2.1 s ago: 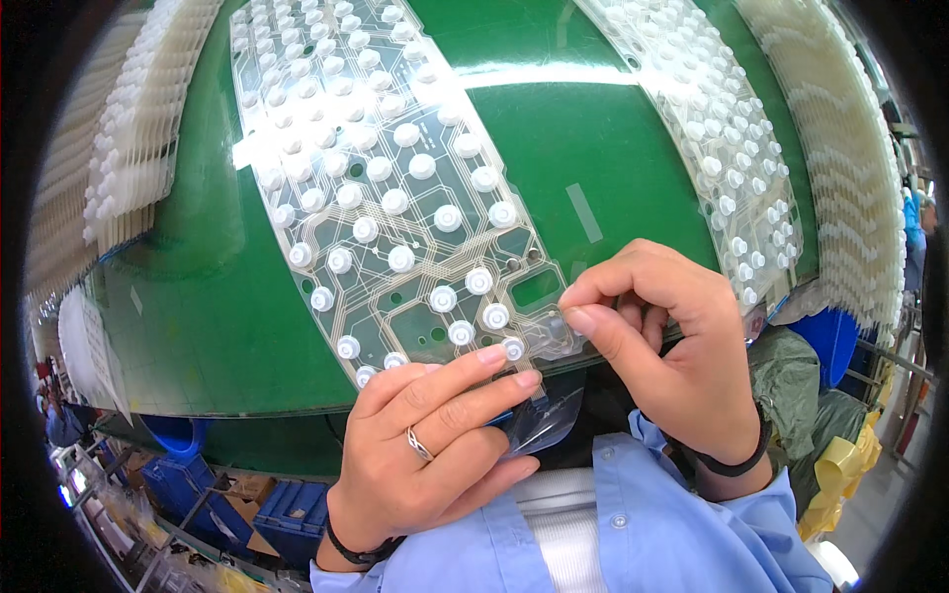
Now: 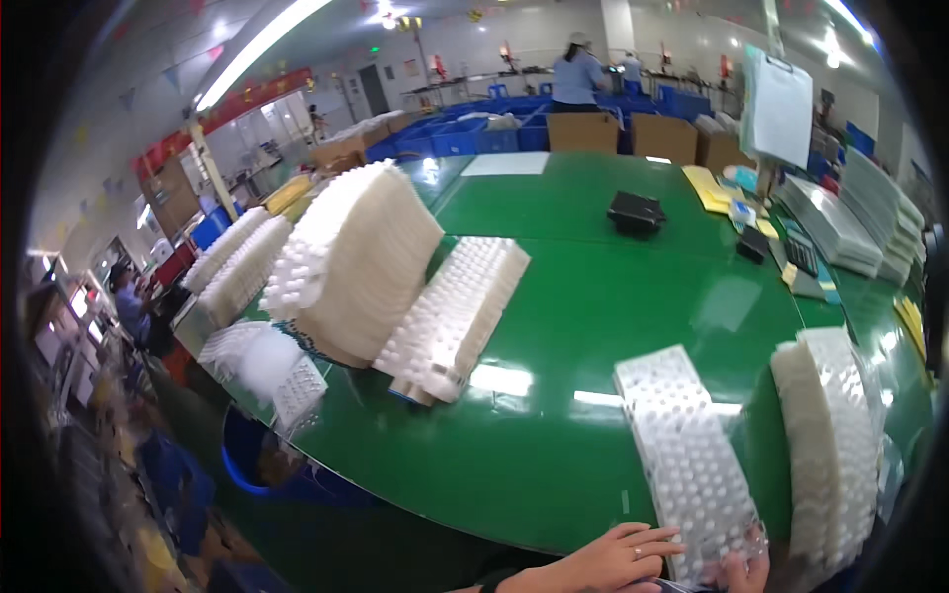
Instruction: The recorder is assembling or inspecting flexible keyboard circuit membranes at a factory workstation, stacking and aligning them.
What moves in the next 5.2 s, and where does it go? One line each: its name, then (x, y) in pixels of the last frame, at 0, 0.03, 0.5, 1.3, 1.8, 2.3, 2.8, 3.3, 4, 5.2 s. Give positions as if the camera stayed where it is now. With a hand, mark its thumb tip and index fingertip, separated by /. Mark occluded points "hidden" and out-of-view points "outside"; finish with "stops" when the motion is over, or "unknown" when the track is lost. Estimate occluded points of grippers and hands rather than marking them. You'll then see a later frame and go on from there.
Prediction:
clear keyboard membrane with white domes: (690, 460) (685, 463) (651, 476) (839, 426) hidden hidden hidden hidden hidden hidden
small stack of keyboard membranes: (690, 463) (685, 466) (654, 477) (844, 425) (841, 433) (841, 433) (841, 433) (841, 433) (841, 433) hidden
clear keyboard membrane with white domes: hidden hidden hidden hidden hidden hidden hidden (521, 369) (565, 409) (708, 393)
clear keyboard membrane with white domes: hidden hidden hidden hidden hidden hidden hidden (521, 372) (556, 418) (609, 431)
clear keyboard membrane with white domes: hidden hidden hidden hidden hidden hidden hidden (521, 375) (544, 424) (516, 417)
clear sticker backing sheet: hidden hidden outside (606, 562) hidden hidden hidden hidden hidden hidden
left hand: outside/(646, 581) (657, 592)/(649, 577) outside/(622, 583) (574, 568)/(559, 565) (241, 404)/(243, 397) (319, 387)/(318, 385) (426, 372)/(431, 354) (515, 483)/(529, 472) (513, 562)/(529, 508) (559, 570)/(580, 533)
right hand: (742, 553)/(755, 529) (746, 556)/(760, 534) (705, 568)/(718, 538) unknown

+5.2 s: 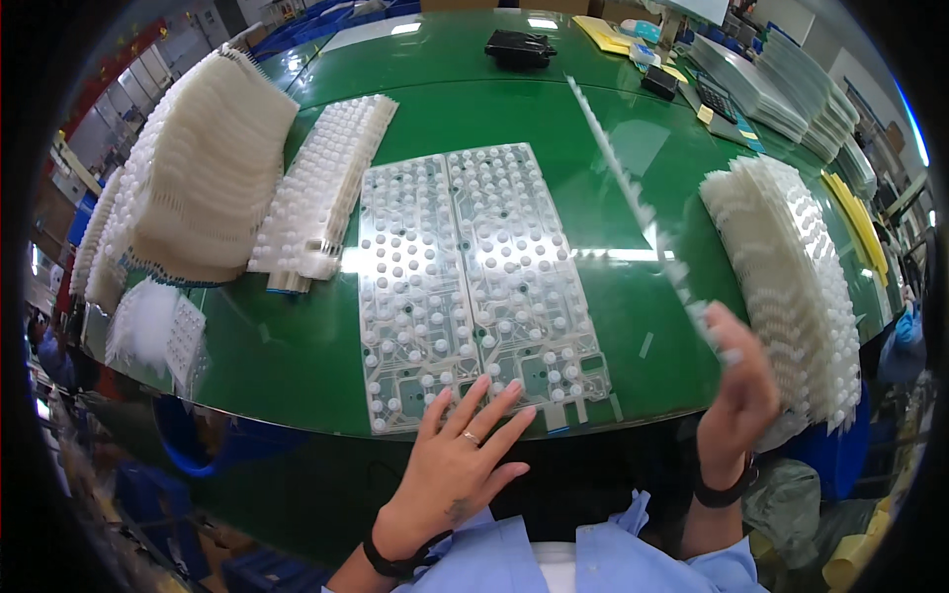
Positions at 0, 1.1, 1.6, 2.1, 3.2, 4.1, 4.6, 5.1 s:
clear keyboard membrane with white domes: (645, 222) (616, 307) stops
clear sticker backing sheet: hidden (186, 342) (604, 458) (596, 493) (647, 477) (641, 471) stops
small clear sticker: hidden hidden hidden hidden (700, 432) (671, 397) stops
left hand: (515, 467)/(525, 416) (179, 369)/(177, 360) (566, 504)/(558, 447) (569, 485)/(584, 445) (621, 483)/(622, 464) (621, 481)/(617, 464) (622, 481)/(618, 464) (614, 481)/(612, 466)
right hand: (725, 360)/(709, 329) (624, 418)/(624, 388) (611, 448)/(582, 445) (624, 490)/(629, 449) (703, 441)/(709, 428) (681, 399)/(680, 395) (679, 401)/(677, 395) (677, 411)/(676, 394)

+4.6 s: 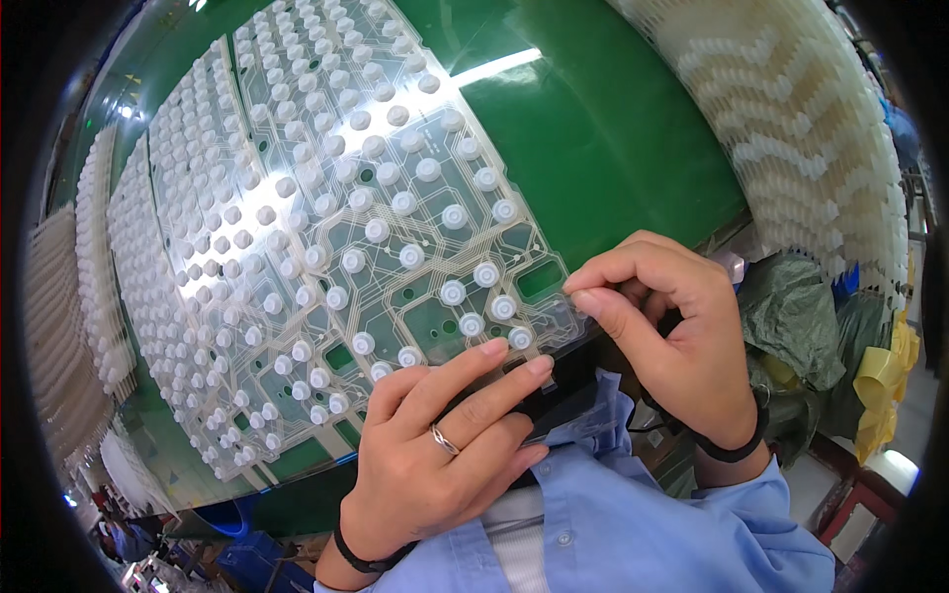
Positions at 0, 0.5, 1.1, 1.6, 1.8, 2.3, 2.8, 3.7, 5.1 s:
clear keyboard membrane with white domes: (389, 181) (389, 181) (389, 181) (389, 181) (389, 181) (385, 162) (381, 165) (383, 163) (453, 140)
clear sticker backing sheet: (560, 427) (560, 423) (547, 453) (509, 467) (518, 457) (520, 442) (523, 445) (529, 443) (459, 515)
left hand: (531, 451)/(511, 436) (524, 446)/(505, 436) (504, 473)/(474, 468) (463, 466)/(434, 463) (461, 456)/(434, 462) (488, 471)/(449, 473) (490, 472)/(447, 475) (490, 476)/(445, 476) (450, 521)/(413, 518)
right hand: (587, 299)/(580, 289) (590, 316)/(575, 291) (609, 420)/(603, 351) (579, 464)/(584, 443) (605, 447)/(619, 432) (580, 262)/(578, 253) (582, 239)/(576, 228) (574, 253)/(572, 250) (489, 510)/(469, 498)

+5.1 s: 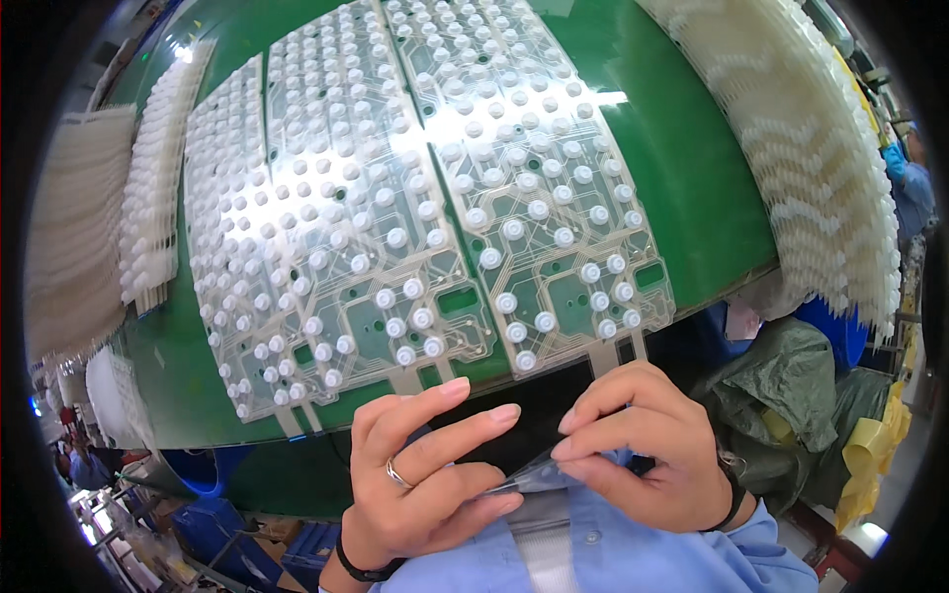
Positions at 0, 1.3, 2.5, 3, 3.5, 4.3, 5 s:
clear keyboard membrane with white domes: (360, 193) (395, 224) (397, 221) (391, 211) (391, 211) (395, 198) (394, 198)
clear sticker backing sheet: (534, 474) (534, 443) (545, 437) (514, 483) (507, 445) (520, 442) (520, 443)
left hand: (512, 486)/(476, 480) (512, 465)/(474, 460) (510, 465)/(474, 458) (490, 465)/(453, 472) (469, 442)/(436, 455) (484, 468)/(438, 470) (484, 469)/(438, 471)
right hand: (567, 468)/(564, 445) (562, 335)/(560, 329) (571, 344)/(587, 255) (540, 476)/(542, 442) (552, 451)/(551, 436) (556, 293)/(553, 284) (552, 298)/(551, 284)

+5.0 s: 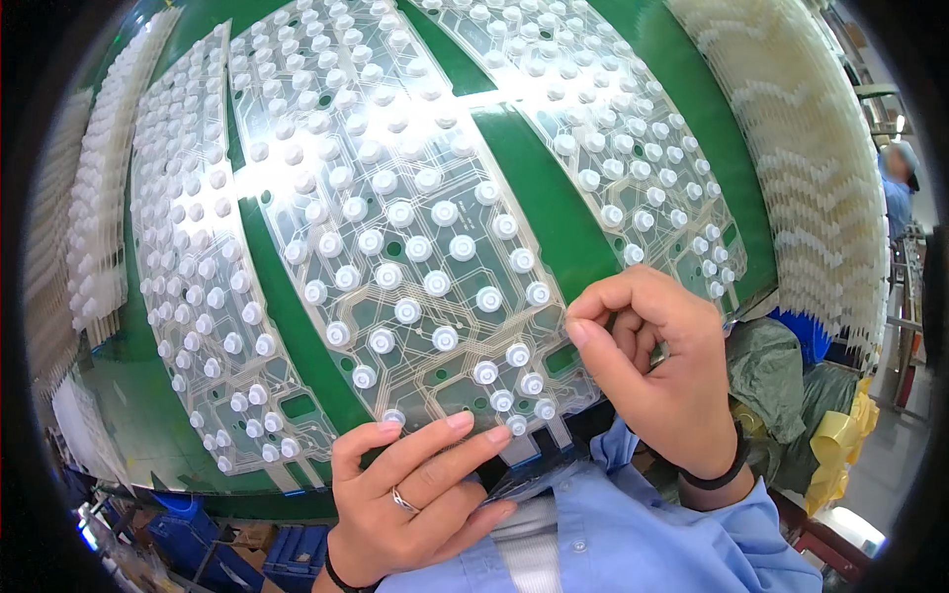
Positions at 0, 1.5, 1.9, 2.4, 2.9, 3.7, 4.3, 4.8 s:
clear keyboard membrane with white domes: (393, 208) (611, 123) stops
clear keyboard membrane with white domes: (196, 255) (247, 233) (264, 251) (264, 251) (275, 265) (283, 270) (288, 258) (283, 255)
clear sticker backing sheet: (537, 474) (534, 477) (519, 528) (508, 480) (499, 476) (495, 479) (499, 477) (492, 523)
left hand: (502, 504)/(453, 512) (460, 480)/(427, 479) (522, 520)/(486, 514) (479, 504)/(426, 507) (478, 504)/(422, 507) (482, 504)/(425, 505) (483, 503)/(426, 505) (483, 531)/(452, 518)
right hand: (579, 331)/(581, 317) (733, 287)/(779, 226) (528, 528)/(520, 518) (521, 399)/(516, 389) (486, 376)/(481, 369) (488, 371)/(481, 363) (494, 376)/(474, 307) (520, 524)/(500, 496)

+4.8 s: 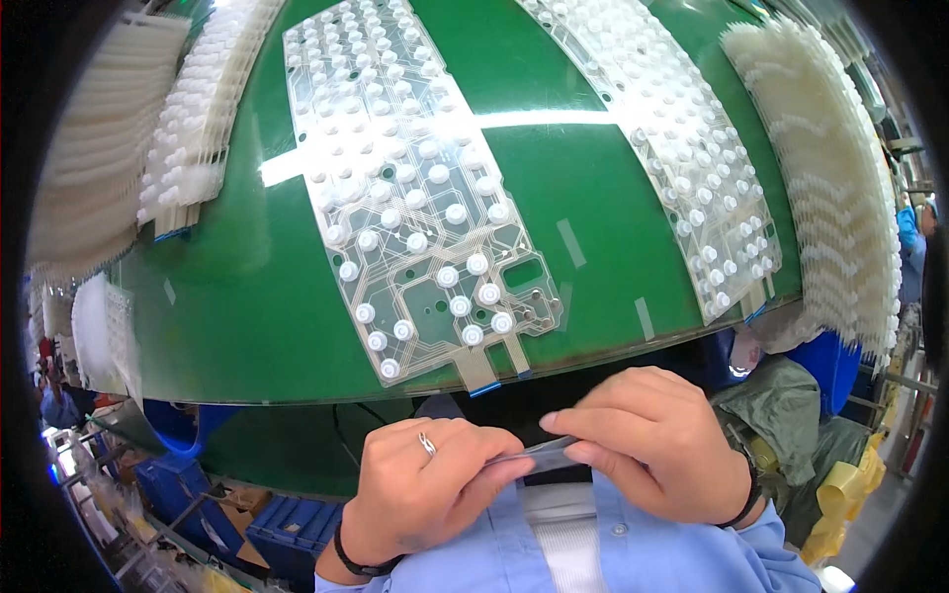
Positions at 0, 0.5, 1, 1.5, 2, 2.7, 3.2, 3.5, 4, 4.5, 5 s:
clear keyboard membrane with white domes: (400, 185) (400, 185) (400, 185) (414, 184) (413, 191) (412, 192) (411, 192) (411, 192) (414, 187) (504, 238) (694, 110)
clear sticker backing sheet: (546, 457) (539, 469) (535, 445) (549, 435) (548, 433) (546, 435) (546, 437) (545, 437) (527, 448) (555, 511) (526, 434)
left hand: (532, 469)/(507, 448) (552, 476)/(513, 459) (533, 466)/(484, 448) (505, 467)/(456, 459) (507, 474)/(451, 463) unknown
right hand: (572, 460)/(561, 424) (554, 474)/(557, 446) (560, 453)/(559, 430) (584, 291)/(583, 284) (579, 283)/(575, 273) (576, 288)/(572, 279) (574, 285)/(572, 279) (573, 283)/(571, 277) (608, 347)/(615, 313) (716, 361)/(733, 273) (779, 276)/(795, 232)

